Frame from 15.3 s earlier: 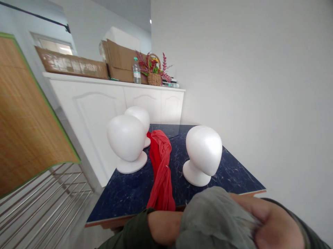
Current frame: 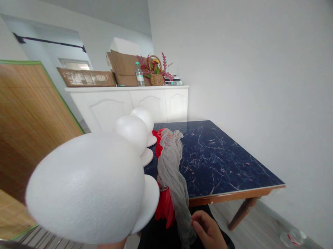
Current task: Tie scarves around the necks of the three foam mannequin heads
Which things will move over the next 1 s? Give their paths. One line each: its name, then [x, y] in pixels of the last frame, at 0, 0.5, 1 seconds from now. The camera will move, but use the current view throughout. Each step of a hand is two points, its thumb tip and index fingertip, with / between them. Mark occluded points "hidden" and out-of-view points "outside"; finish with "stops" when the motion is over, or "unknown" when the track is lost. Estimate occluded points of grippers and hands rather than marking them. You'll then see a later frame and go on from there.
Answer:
right hand: [194, 222]/[191, 221] [202, 188]/[212, 170] [204, 178]/[212, 165]

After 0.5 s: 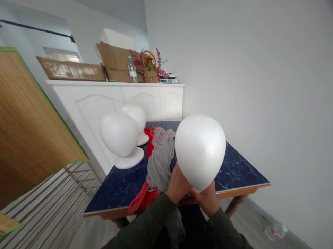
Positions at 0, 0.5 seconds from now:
right hand: [191, 189]/[202, 171] [194, 178]/[202, 166]

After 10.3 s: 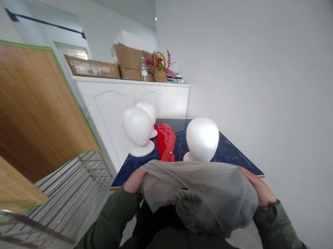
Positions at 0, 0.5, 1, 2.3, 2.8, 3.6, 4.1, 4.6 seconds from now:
gray scarf: [200, 194] [185, 183] [199, 181] [221, 103] [180, 151] [217, 165] [210, 171] [208, 170]
right hand: [244, 165]/[233, 165] [204, 190]/[195, 190] unknown

